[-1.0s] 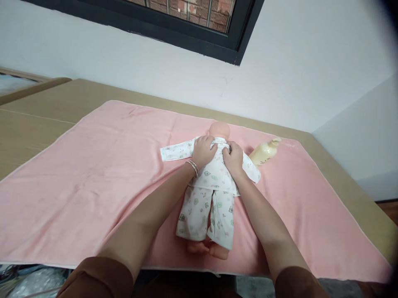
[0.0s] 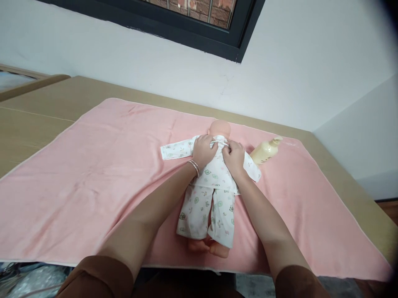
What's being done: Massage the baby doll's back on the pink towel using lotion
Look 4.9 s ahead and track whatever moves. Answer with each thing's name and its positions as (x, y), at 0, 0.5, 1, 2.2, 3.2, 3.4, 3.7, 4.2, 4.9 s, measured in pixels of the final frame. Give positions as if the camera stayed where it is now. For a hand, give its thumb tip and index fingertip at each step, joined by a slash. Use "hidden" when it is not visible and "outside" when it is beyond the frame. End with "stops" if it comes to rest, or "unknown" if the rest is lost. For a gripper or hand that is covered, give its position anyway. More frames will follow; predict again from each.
right hand: (227, 147)/(222, 147) (226, 146)/(221, 138) (227, 147)/(225, 144) (226, 146)/(223, 139) (227, 148)/(222, 142) (228, 148)/(225, 142) (225, 148)/(219, 140) (226, 147)/(222, 137) (227, 148)/(222, 137)

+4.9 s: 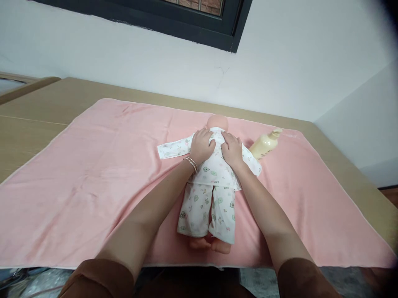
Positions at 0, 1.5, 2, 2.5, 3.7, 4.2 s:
left hand: (212, 140)/(215, 134) (212, 136)/(212, 139) (212, 133)/(213, 127) (211, 133)/(213, 129) (257, 120)/(266, 126) (254, 126)/(266, 133)
right hand: (225, 144)/(220, 132) (225, 142)/(221, 135) (217, 145)/(214, 135) (218, 145)/(220, 132) (279, 133)/(271, 127) (280, 129)/(272, 133)

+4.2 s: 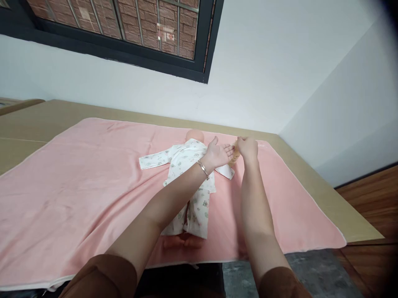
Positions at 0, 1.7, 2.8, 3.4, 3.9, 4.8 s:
left hand: (219, 137)/(231, 143) (181, 145)/(204, 150) (188, 132)/(202, 126) (167, 121)/(175, 119) (186, 147)/(190, 146) (181, 143)/(187, 145)
right hand: (240, 139)/(237, 142) (150, 206)/(169, 162) (179, 146)/(189, 117) (188, 143)/(188, 138) (192, 148)/(194, 143) (188, 154)/(187, 146)

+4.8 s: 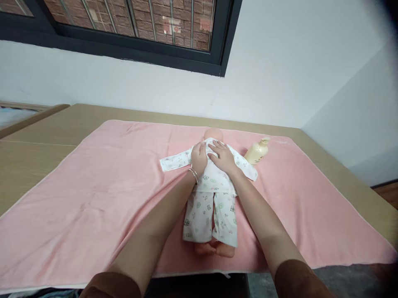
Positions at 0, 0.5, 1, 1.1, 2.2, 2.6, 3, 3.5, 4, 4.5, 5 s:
left hand: (202, 143)/(208, 145) (208, 146)/(213, 146) (207, 145)/(209, 142) (206, 145)/(209, 142) (207, 146)/(210, 144) (207, 148)/(209, 145) stops
right hand: (209, 154)/(207, 145) (217, 151)/(214, 144) (215, 150)/(218, 142) (214, 151)/(215, 143) (212, 154)/(210, 146) (218, 150)/(212, 149) (217, 149)/(218, 143) (218, 151)/(217, 147) (218, 151)/(217, 144) stops

